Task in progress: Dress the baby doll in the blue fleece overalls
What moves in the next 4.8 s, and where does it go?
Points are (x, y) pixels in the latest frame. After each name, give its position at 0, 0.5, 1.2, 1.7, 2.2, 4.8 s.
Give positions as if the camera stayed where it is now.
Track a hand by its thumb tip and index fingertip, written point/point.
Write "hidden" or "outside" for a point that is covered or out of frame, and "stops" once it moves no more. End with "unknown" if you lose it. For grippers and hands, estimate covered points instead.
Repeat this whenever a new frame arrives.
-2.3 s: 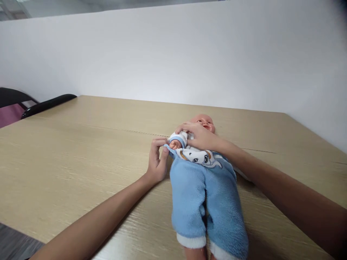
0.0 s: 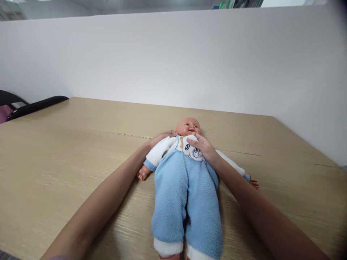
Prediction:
left hand: (177, 137)/(175, 139) (171, 131)/(167, 130) (159, 162)/(160, 159) (184, 146)/(182, 144) (217, 155)/(210, 151) (200, 140)/(203, 137)
right hand: (185, 139)/(187, 140) (195, 149)/(201, 152) (200, 153)/(198, 154) (219, 155)/(216, 147) (246, 180)/(244, 173) unknown

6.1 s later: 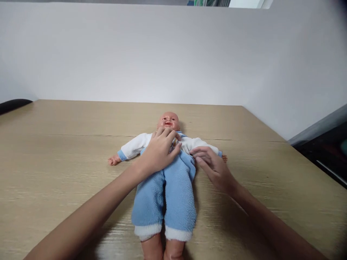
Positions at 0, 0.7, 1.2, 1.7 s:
left hand: (181, 143)/(181, 141) (188, 145)/(183, 146) (196, 154)/(201, 142) (188, 141)/(186, 128)
right hand: (198, 159)/(195, 153) (205, 156)/(206, 145) (210, 156)/(213, 143) (192, 167)/(188, 156)

